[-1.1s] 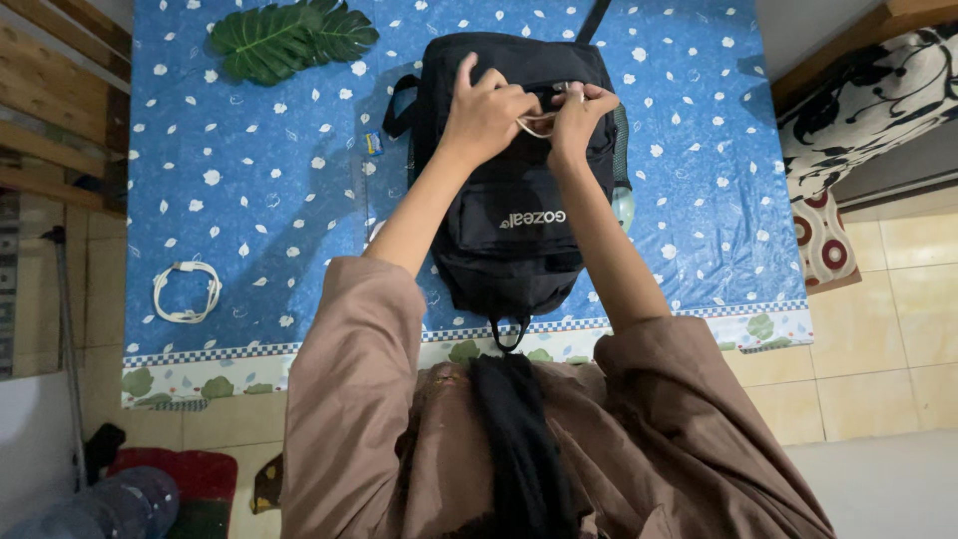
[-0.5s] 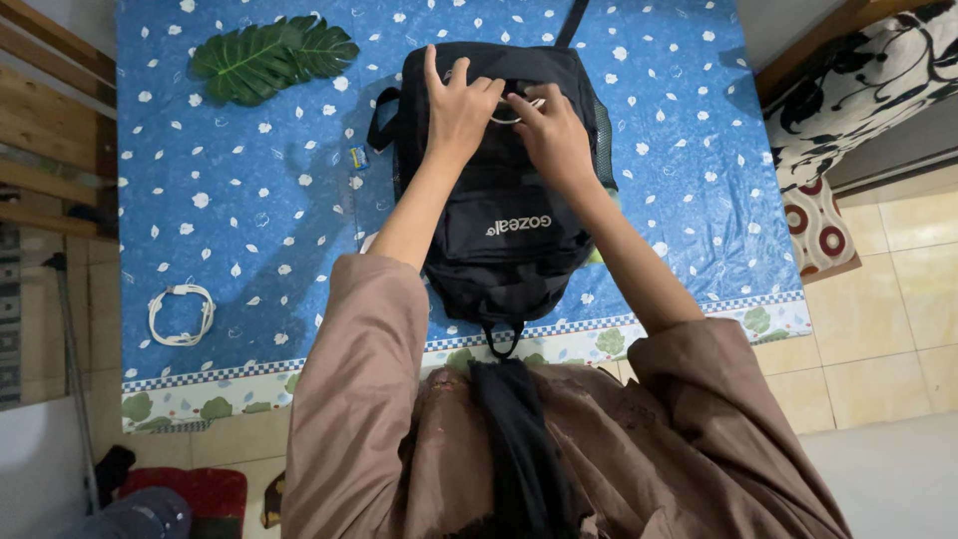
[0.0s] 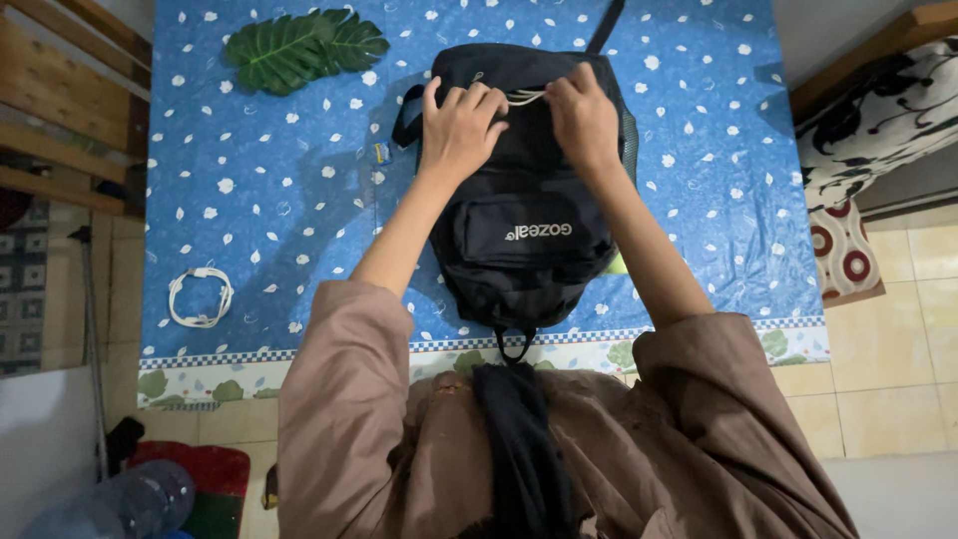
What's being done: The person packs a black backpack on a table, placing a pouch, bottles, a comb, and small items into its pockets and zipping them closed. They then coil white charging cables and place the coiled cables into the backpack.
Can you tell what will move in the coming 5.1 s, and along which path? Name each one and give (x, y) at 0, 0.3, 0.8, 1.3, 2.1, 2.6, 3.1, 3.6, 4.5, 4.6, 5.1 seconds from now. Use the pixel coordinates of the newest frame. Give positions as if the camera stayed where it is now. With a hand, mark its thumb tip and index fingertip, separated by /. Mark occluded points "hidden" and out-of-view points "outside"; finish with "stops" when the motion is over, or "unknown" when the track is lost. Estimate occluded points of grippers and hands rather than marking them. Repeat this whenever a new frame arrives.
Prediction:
white charging cable: (522, 97) (517, 102) (515, 106) (529, 114) (549, 128) stops
coiled white charging cable: (199, 296) (199, 296) (199, 296) (199, 296) (199, 296) (235, 302) (385, 204) (506, 199) (566, 140) (564, 139) (555, 146)
left hand: (504, 124)/(499, 106) (502, 131)/(495, 104) (507, 135)/(503, 120) (513, 125)/(508, 120) (261, 305)/(236, 291) (258, 311)/(244, 311) (401, 262)/(380, 237) (486, 171)/(497, 159) (526, 173)/(534, 164) (523, 166)/(525, 151) (513, 164)/(502, 135)
right hand: (547, 95)/(551, 95) (545, 103)/(543, 104) (528, 119)/(518, 114) (542, 122)/(546, 110) (314, 232)/(309, 231) (289, 282)/(285, 276) (410, 201)/(396, 193) (527, 188)/(521, 176) (603, 128)/(600, 128) (598, 129)/(597, 129) (580, 145)/(584, 140)

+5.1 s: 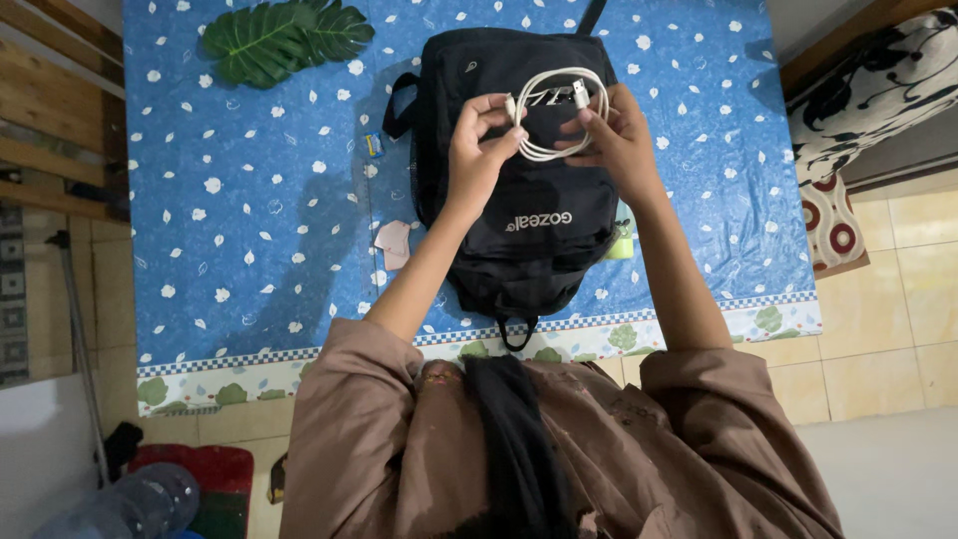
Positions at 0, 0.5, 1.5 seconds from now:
left hand: (518, 133)/(507, 103) (518, 123)/(527, 115) (528, 120)/(517, 90)

